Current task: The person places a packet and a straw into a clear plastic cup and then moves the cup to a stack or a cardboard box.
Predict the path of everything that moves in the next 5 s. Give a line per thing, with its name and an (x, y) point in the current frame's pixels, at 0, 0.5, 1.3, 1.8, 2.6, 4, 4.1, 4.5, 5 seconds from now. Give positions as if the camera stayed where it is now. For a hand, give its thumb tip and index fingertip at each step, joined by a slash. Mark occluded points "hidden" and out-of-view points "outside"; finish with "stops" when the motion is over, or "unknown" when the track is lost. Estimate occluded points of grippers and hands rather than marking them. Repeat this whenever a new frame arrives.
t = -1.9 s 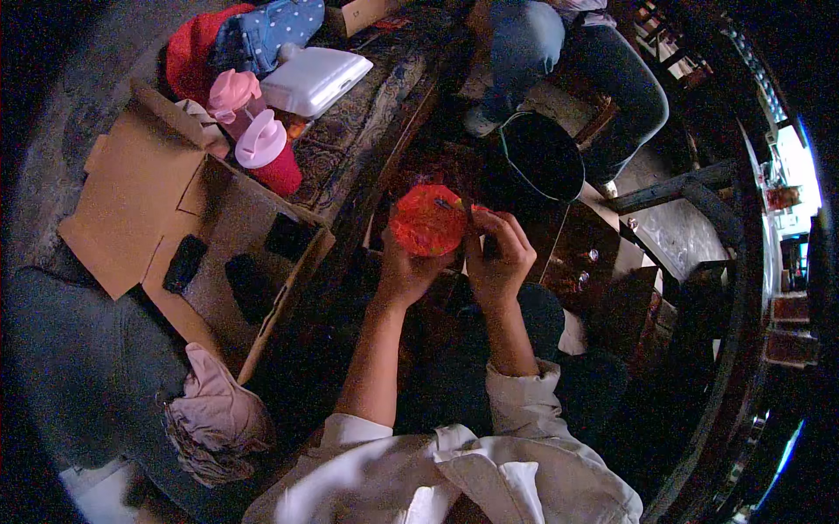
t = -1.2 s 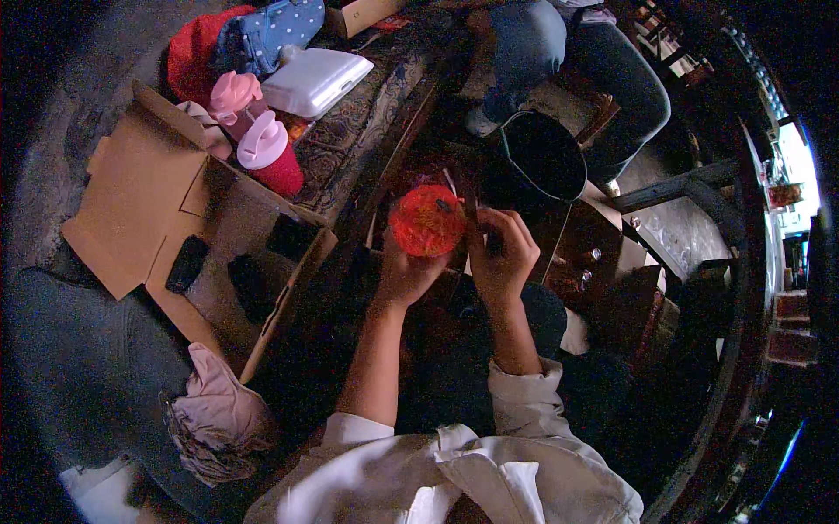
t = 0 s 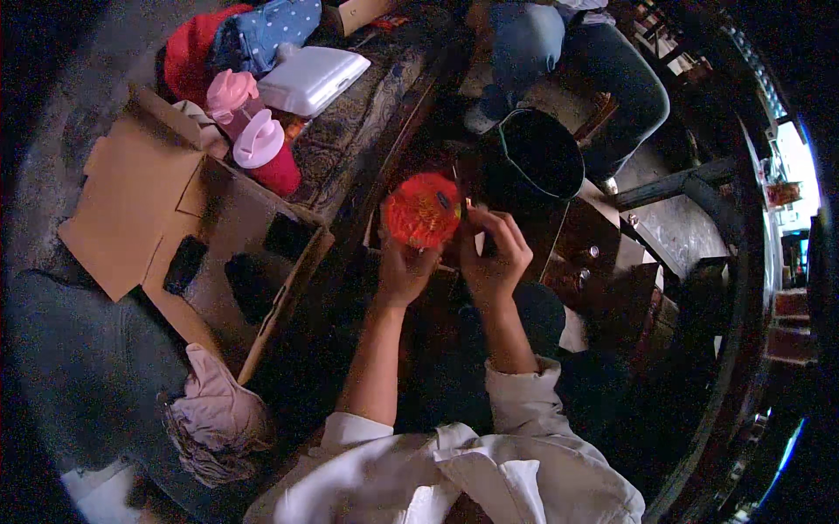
clear plastic cup with orange-red film lid: (422, 211) (436, 224) (432, 223) (431, 224) (427, 218) (430, 224) (427, 224) (436, 226) (428, 223)
left hand: (450, 241)/(424, 204) (466, 252)/(440, 205) (466, 247)/(438, 200) (464, 246)/(432, 201) (454, 237)/(430, 197) (457, 238)/(417, 201) stops
right hand: (468, 227)/(474, 210) (477, 224)/(481, 206) (482, 220)/(482, 213) (475, 220)/(474, 209) (487, 235)/(486, 232) (484, 238)/(481, 235) (479, 236)/(476, 232) (479, 230)/(480, 220) (478, 238)/(477, 238)

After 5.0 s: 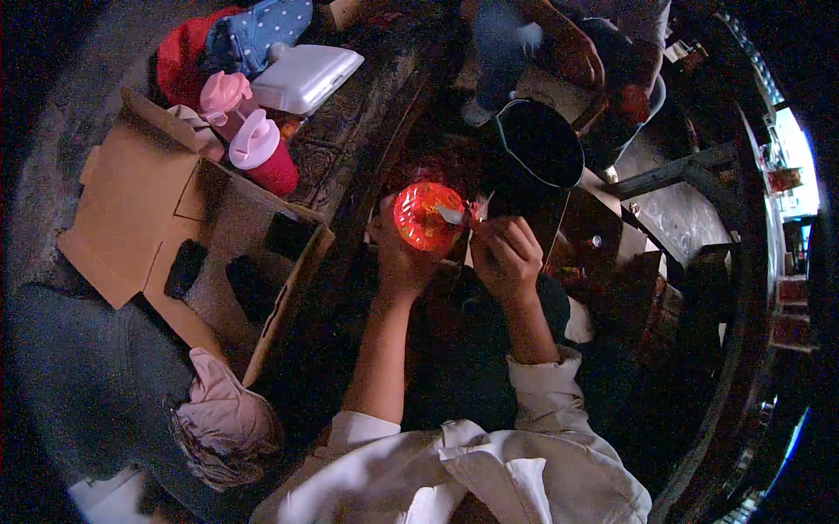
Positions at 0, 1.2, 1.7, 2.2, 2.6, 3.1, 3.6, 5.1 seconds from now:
small metal knife: (456, 217) (476, 212) (479, 211) (476, 202) (482, 209) (485, 212) (480, 210) (484, 183)
left hand: (461, 236)/(414, 194) (461, 235)/(416, 194) (465, 241)/(419, 196) (471, 243)/(429, 199) (472, 244)/(431, 200) (472, 245)/(433, 197) (472, 235)/(425, 187) (451, 230)/(418, 193)
right hand: (480, 230)/(479, 229) (483, 223)/(489, 218) (478, 224)/(483, 213) (478, 220)/(485, 209) (484, 224)/(488, 214) (486, 219)/(493, 209) (480, 223)/(486, 211) (483, 205)/(493, 182)

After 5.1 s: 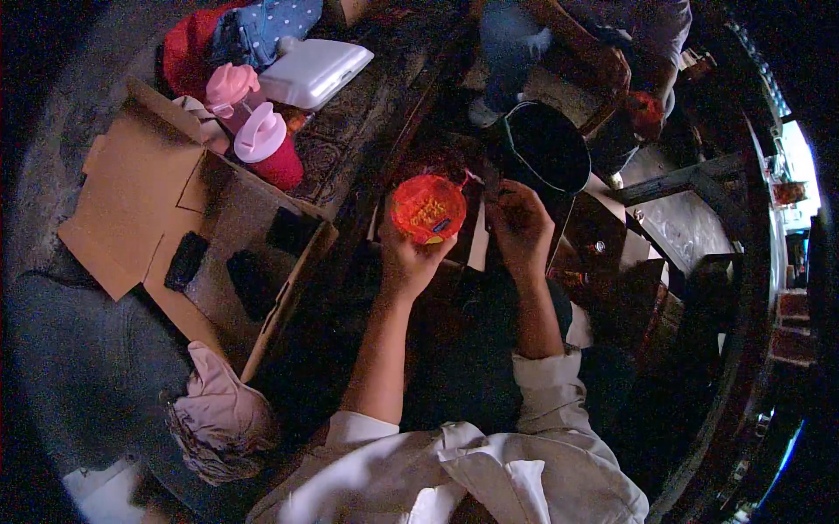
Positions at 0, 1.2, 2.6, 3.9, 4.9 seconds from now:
clear plastic cup with orange-red film lid: (427, 210) (442, 222) (445, 219) (436, 215) (382, 203)
small metal knife: (492, 185) (459, 228) (466, 180) (463, 170) (471, 164)
left hand: (457, 231)/(425, 193) (470, 252)/(456, 207) (466, 247)/(449, 203) (459, 239)/(442, 202) (411, 209)/(378, 186)
right hand: (490, 207)/(500, 184) (482, 247)/(478, 234) (484, 198)/(484, 189) (470, 194)/(474, 191) (453, 193)/(462, 185)

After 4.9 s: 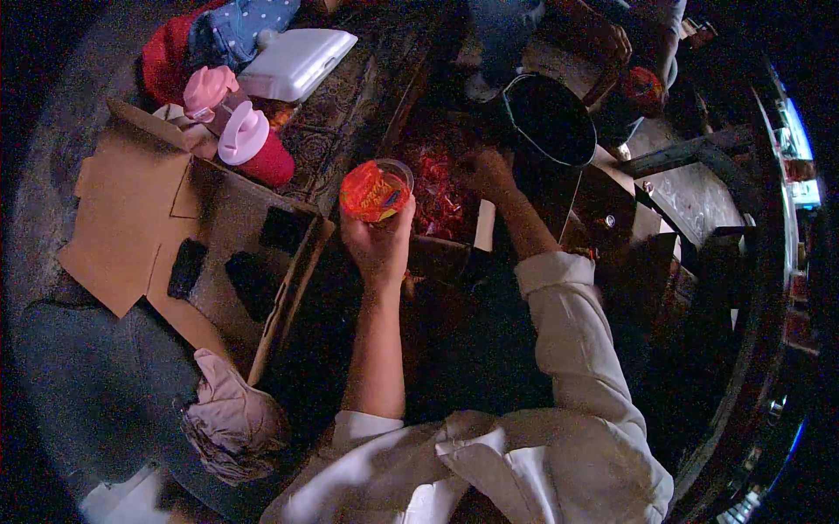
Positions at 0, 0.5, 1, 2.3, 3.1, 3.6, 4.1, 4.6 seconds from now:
clear plastic cup with orange-red film lid: (378, 191) (399, 189) (414, 191) (430, 191) (427, 191) stops
small metal knife: (471, 142) (475, 139) (474, 185) (450, 178) (474, 174) (421, 165) (420, 183) (447, 208)
left hand: (409, 195)/(372, 173) (432, 200)/(398, 172) (455, 209)/(407, 166) (464, 208)/(424, 168) (456, 208)/(419, 167) (450, 203)/(404, 169) (444, 209)/(407, 169) (452, 208)/(403, 169)
right hand: (455, 173)/(464, 164) (470, 153)/(473, 138) (517, 194)/(503, 181) (478, 187)/(448, 172) (520, 175)/(497, 166) (443, 186)/(435, 168) (411, 181)/(440, 186) (468, 215)/(460, 209)

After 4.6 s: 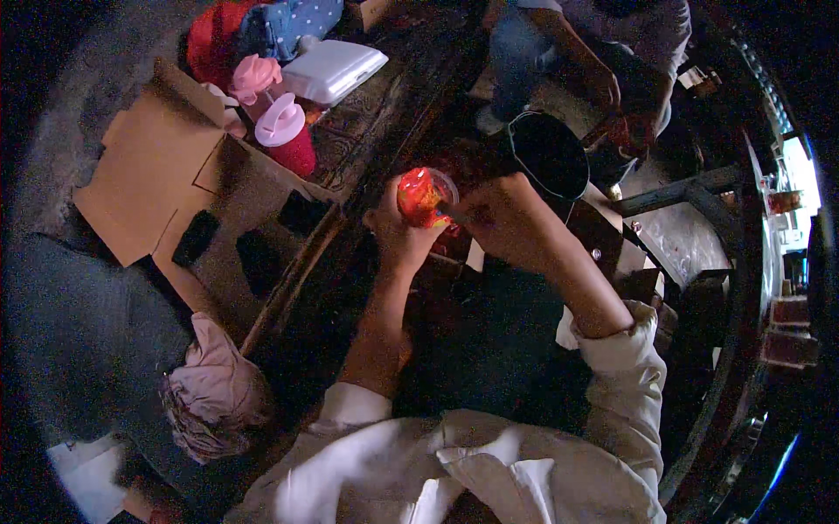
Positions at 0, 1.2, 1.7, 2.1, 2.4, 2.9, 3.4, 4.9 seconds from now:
clear plastic cup with orange-red film lid: (426, 198) (429, 200) (430, 204) (528, 155) (514, 141) (510, 141) (520, 144) (530, 150)
small metal knife: (448, 210) (446, 219) (566, 242) (606, 266) (598, 270) (596, 270) (597, 268) (607, 270)
left hand: (451, 216)/(412, 177) (447, 225)/(418, 183) (452, 221)/(419, 184) (537, 172)/(525, 134) (524, 149)/(522, 144) (522, 142)/(516, 138) (527, 142)/(535, 131) (542, 143)/(536, 141)
right hand: (465, 217)/(459, 212) (465, 222)/(465, 223) (565, 259)/(574, 235) (600, 281)/(612, 269) (591, 281)/(600, 272) (589, 284)/(600, 274) (594, 281)/(601, 273) (599, 280)/(605, 276)

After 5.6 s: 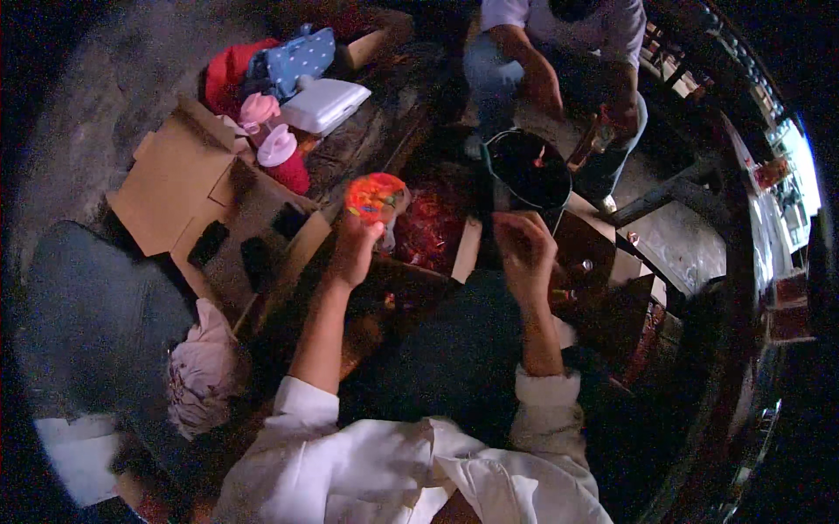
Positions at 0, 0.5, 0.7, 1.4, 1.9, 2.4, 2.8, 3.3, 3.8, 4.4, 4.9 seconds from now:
clear plastic cup with orange-red film lid: (376, 200) (396, 214) (394, 213) (397, 224) (396, 227) (396, 227) (397, 226) (398, 231) stops
small metal knife: (501, 203) (422, 199) (420, 201) (397, 196) (394, 190) (412, 186) (420, 183) (408, 180) (405, 198) (418, 192) (407, 191)
left hand: (379, 219)/(379, 195) (418, 232)/(392, 191) (411, 247)/(398, 198) (417, 239)/(390, 201) (402, 235)/(383, 207) (400, 233)/(385, 207) (405, 231)/(384, 205) (425, 248)/(400, 208) (423, 246)/(401, 209) (413, 241)/(393, 209) (401, 234)/(387, 208)
right hand: (500, 240)/(500, 222) (415, 218)/(423, 191) (411, 216)/(421, 192) (407, 207)/(412, 200) (404, 212)/(406, 201) (412, 204)/(416, 199) (418, 194)/(422, 194) (407, 207)/(414, 198) (407, 215)/(412, 205) (402, 209)/(409, 203) (406, 204)/(412, 201)

